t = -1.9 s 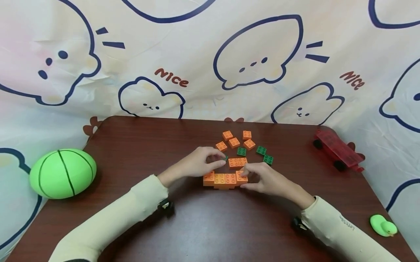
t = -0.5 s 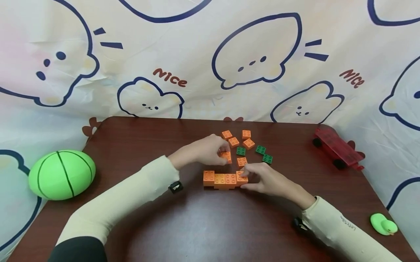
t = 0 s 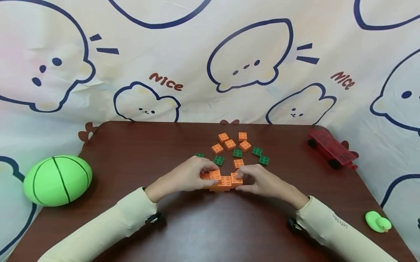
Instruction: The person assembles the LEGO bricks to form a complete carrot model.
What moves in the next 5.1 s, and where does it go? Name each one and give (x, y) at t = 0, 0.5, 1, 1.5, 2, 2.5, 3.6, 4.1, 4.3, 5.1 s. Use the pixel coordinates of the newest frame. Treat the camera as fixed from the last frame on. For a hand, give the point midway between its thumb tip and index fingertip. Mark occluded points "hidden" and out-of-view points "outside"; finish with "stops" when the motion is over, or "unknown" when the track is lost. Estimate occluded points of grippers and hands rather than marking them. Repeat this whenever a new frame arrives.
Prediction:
square orange LEGO brick: (238, 163) (238, 163) (238, 163) (238, 163) (238, 163) (238, 163) (238, 163) (238, 165) (238, 162) (227, 176)
right hand: (234, 186) (233, 186) (233, 186) (233, 186) (233, 186) (233, 186) (237, 165) (232, 168) (232, 165) (224, 184)

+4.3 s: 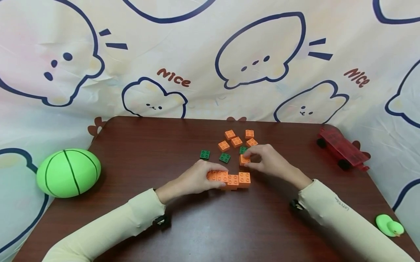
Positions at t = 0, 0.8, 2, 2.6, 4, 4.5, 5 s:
square orange LEGO brick: (245, 160) (234, 174) (233, 175) (233, 176) (233, 176) (233, 176) hidden
left hand: (223, 178) (223, 179) (222, 179) (222, 179) (222, 179) (223, 172) (221, 147)
right hand: (239, 163) (231, 182) (231, 184) stops

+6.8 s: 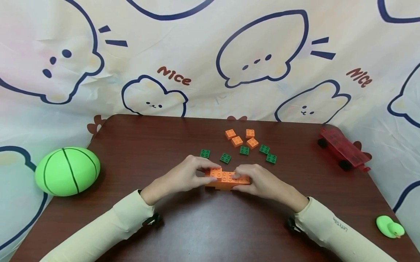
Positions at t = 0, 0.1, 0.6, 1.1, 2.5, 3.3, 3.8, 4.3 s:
right hand: (229, 186) (229, 186) (229, 186) (229, 186) (229, 186) (230, 186) (247, 145) (248, 145)

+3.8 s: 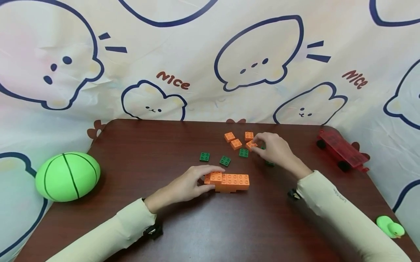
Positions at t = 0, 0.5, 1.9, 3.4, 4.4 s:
square orange LEGO brick: (251, 145) (252, 144) (227, 176) stops
right hand: (246, 148) (247, 147) (224, 182) stops

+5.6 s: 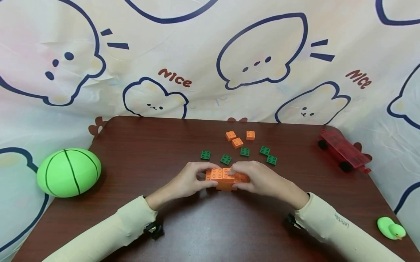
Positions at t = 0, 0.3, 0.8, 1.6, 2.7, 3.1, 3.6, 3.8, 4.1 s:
square orange LEGO brick: (238, 143) (238, 143) (238, 143) (237, 143) (241, 173) stops
right hand: (227, 183) (227, 183) (227, 185) (234, 146) (238, 180) stops

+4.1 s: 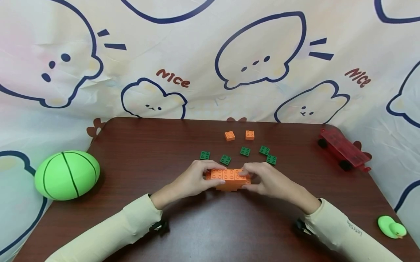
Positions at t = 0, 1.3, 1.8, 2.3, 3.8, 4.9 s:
left hand: (222, 176) (222, 176) (222, 175) (222, 176) (222, 176) (224, 140)

